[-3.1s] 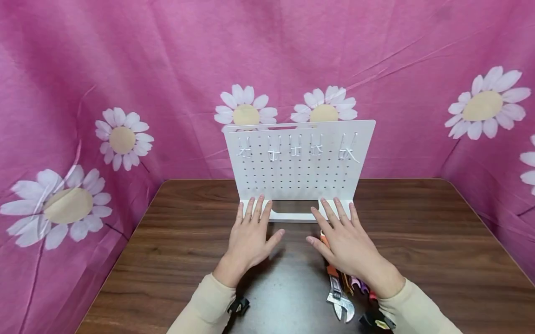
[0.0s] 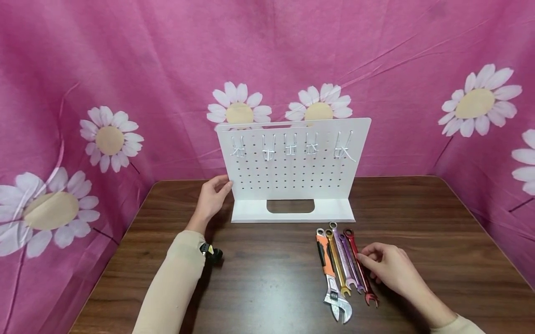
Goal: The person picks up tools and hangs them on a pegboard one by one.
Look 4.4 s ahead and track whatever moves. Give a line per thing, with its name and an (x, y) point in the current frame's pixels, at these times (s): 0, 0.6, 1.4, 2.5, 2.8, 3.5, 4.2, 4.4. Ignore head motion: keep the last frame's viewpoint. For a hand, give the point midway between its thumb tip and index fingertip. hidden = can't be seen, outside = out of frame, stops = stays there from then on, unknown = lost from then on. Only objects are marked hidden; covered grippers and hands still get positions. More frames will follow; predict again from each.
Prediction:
red combination wrench: (360, 267) (361, 267) (363, 266) (359, 252) (351, 246) (332, 233) (310, 227) (303, 225)
right hand: (366, 259) (364, 263) (365, 263) (364, 247) (356, 242) (336, 228) (313, 222) (307, 221)

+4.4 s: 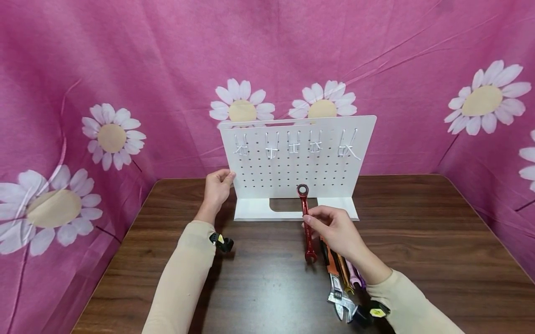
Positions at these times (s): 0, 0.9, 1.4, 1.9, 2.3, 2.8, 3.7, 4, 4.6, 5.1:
red combination wrench: (307, 224) (284, 212) (269, 203) (254, 194) (247, 187) (245, 185) (245, 174) (246, 170) stops
right hand: (310, 220) (286, 210) (270, 200) (254, 191) (247, 183) (246, 180) (248, 172) (253, 170) (272, 178) (292, 191)

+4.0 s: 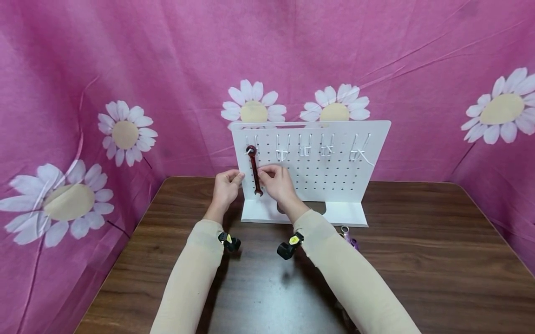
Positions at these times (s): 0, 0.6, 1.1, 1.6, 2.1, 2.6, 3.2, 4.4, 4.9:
dark purple combination wrench: (355, 244) (355, 244) (355, 244) (355, 244) (355, 244) (355, 244) (355, 244) (368, 270) (368, 266)
right hand: (262, 172) (282, 180) (302, 194) (327, 206) (346, 220) (361, 233) (369, 258) (373, 273) (371, 266)

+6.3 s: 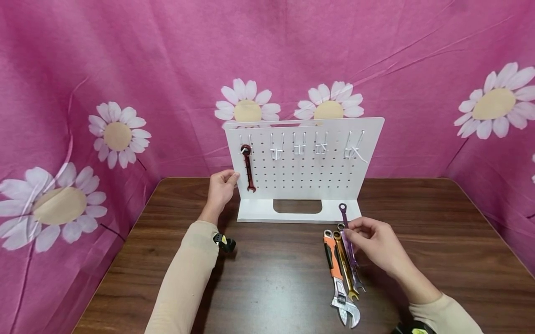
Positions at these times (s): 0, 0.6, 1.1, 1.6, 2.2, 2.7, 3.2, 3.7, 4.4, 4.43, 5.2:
dark purple combination wrench: (349, 236) (336, 226) (323, 217) (311, 211) (296, 200) (285, 192) (279, 188) (279, 188) (278, 177) (278, 177) (278, 169)
right hand: (352, 234) (340, 225) (327, 217) (315, 211) (300, 202) (287, 193) (282, 186) (282, 187) (282, 176) (282, 176) (285, 172)

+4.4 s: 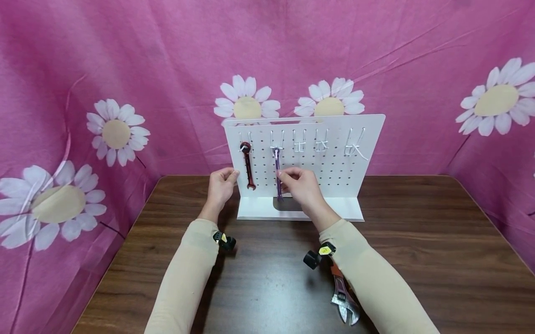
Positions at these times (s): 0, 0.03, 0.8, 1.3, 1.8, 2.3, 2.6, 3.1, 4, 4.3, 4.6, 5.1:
right hand: (282, 174) (282, 174) (285, 170) (293, 169) (305, 175) (314, 183) (318, 187) (329, 197) (346, 216) (351, 221) (353, 224) (356, 232)

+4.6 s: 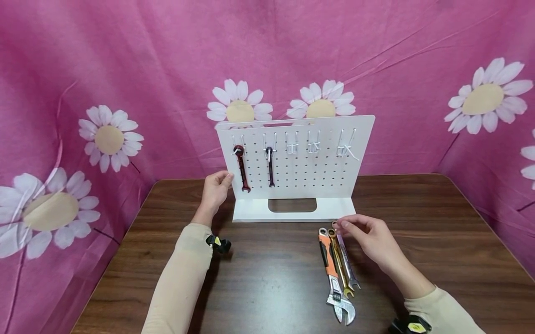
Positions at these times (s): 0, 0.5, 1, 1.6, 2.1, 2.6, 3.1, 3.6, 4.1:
light pink metallic combination wrench: (344, 255) (344, 255) (344, 255) (345, 256) (346, 254) (349, 258) (350, 251) (348, 238) (341, 224)
right hand: (346, 224) (349, 232) (350, 244) (349, 252) (350, 253) (351, 254) (353, 246) (352, 231) (345, 216)

